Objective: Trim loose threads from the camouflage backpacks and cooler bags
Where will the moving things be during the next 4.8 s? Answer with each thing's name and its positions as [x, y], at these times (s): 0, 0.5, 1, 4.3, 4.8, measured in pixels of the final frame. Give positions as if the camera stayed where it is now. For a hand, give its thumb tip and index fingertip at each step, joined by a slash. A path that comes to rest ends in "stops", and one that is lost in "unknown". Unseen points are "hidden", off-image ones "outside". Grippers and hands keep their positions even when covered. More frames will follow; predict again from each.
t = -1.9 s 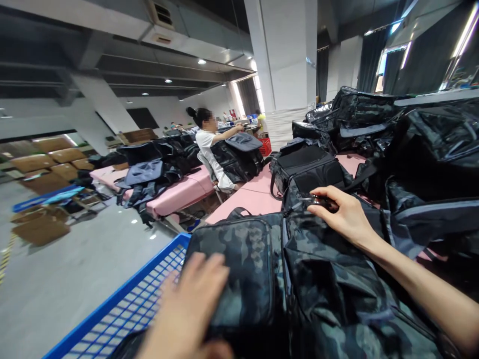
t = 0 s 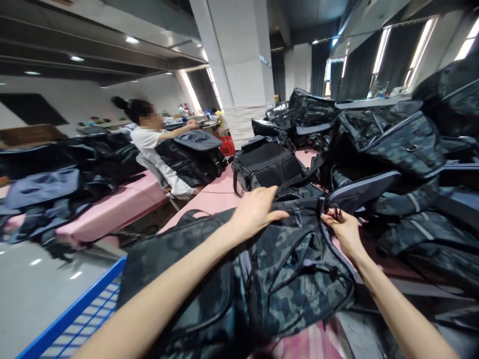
camouflage backpack with gray lining: [243, 279] [302, 191] [281, 206] [262, 224] [283, 226]
small black thread snips: [337, 214] [441, 159] [285, 75] hidden hidden
left hand: [282, 211]/[275, 197] [240, 126]/[233, 143] [226, 185]/[235, 191] unknown
right hand: [321, 214]/[324, 213] [392, 166]/[375, 170] [283, 102]/[278, 108] [326, 165]/[327, 167] [325, 164]/[324, 169]

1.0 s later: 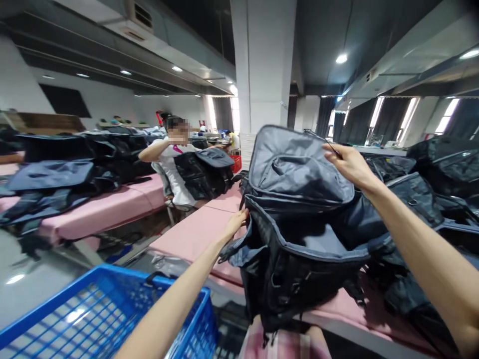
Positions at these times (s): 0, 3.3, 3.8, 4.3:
camouflage backpack with gray lining: [303, 239] [279, 254] [299, 259] [303, 258]
right hand: [322, 161]/[314, 161] [342, 208]/[342, 209] [339, 206]/[338, 210] [338, 206]/[337, 209]

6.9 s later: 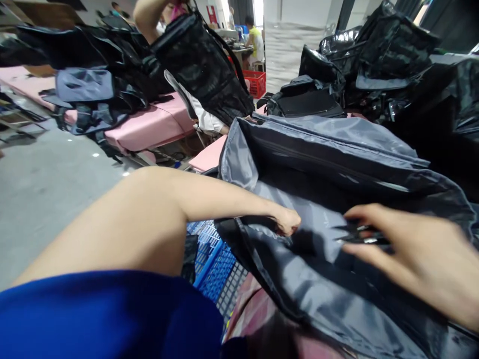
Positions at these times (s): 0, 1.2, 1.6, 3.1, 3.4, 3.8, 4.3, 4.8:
camouflage backpack with gray lining: [337, 229] [311, 234] [313, 233] [323, 216] [319, 214] [320, 211] [323, 213] [320, 209]
small black thread snips: [361, 234] [297, 244] [364, 173] [352, 121] [349, 120] [337, 123] [377, 122] [370, 127]
left hand: [288, 233]/[289, 234] [280, 240]/[280, 244] unknown
right hand: [350, 242]/[348, 218] [295, 248]/[296, 250] [355, 185]/[353, 159] [362, 126]/[360, 123] [372, 121]/[365, 128] [348, 126]/[342, 122] [379, 121]/[375, 116] [376, 126]/[375, 128]

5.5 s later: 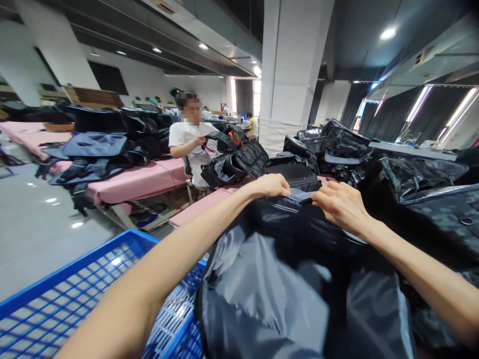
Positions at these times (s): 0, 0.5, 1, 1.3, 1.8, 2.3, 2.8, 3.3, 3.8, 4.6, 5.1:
camouflage backpack with gray lining: [299, 279] [299, 274] [303, 281] [305, 282] [305, 281] [300, 280] [297, 281] [297, 276] [297, 265] [270, 285] [339, 266]
small black thread snips: [308, 200] [319, 208] [332, 228] [332, 227] [317, 221] [306, 215] [303, 216] [322, 205] [317, 210] [450, 203] outside
left hand: [286, 195]/[286, 198] [287, 208]/[291, 211] [300, 216]/[301, 219] [302, 216]/[297, 221] [300, 218]/[298, 222] [288, 214]/[290, 221] [288, 214]/[289, 220] [290, 205]/[289, 207] [291, 200]/[285, 207] [278, 208]/[275, 204] [308, 214]/[303, 223]
right hand: [315, 201]/[316, 202] [324, 209]/[322, 210] [342, 229]/[337, 228] [341, 228]/[337, 227] [328, 222]/[325, 221] [311, 218]/[310, 216] [311, 217]/[310, 216] [325, 209]/[322, 207] [326, 208]/[324, 208] [443, 203]/[443, 194] [454, 313]/[439, 277]

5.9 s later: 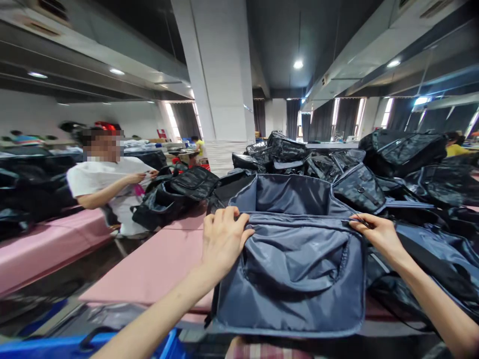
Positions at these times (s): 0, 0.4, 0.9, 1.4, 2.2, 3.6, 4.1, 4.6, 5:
camouflage backpack with gray lining: [292, 254] [287, 252] [286, 255] [282, 255] [289, 255] [291, 255] [286, 256] stops
small black thread snips: [359, 221] [329, 216] [301, 219] [297, 224] [306, 226] [311, 229] [312, 229] [306, 232] [305, 231]
left hand: [254, 229]/[249, 221] [274, 215]/[275, 220] [276, 218]/[275, 220] [274, 216]/[274, 220] [291, 234]/[285, 232] [281, 223]/[281, 222] [280, 221]/[281, 226] [279, 222]/[280, 227] [259, 224]/[262, 221]
right hand: [351, 221]/[350, 220] [332, 221]/[330, 208] [307, 219]/[305, 214] [306, 225]/[302, 221] [314, 225]/[312, 221] [320, 229]/[318, 227] [319, 230]/[317, 227] [314, 231]/[312, 230] [313, 232]/[310, 229]

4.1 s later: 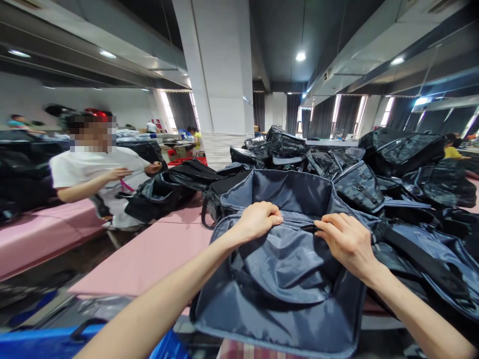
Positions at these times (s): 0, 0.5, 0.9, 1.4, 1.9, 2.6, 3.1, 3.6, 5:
camouflage backpack with gray lining: [284, 254] [286, 254] [285, 253] [289, 257] [293, 232] [287, 236] [281, 241] [291, 247] [269, 268]
small black thread snips: [311, 227] [305, 230] [304, 230] [333, 201] [339, 192] [345, 182] [225, 260] [273, 315] [360, 202]
left hand: [279, 218]/[280, 224] [277, 219]/[279, 224] [257, 221]/[260, 218] [226, 261]/[246, 261] [255, 165]/[250, 166] [231, 164]/[239, 173] [235, 168]/[240, 176] [244, 174]/[243, 181] [235, 200]/[226, 213]
right hand: [319, 229]/[317, 225] [314, 230]/[312, 229] [313, 231]/[310, 228] [338, 205]/[333, 199] unknown

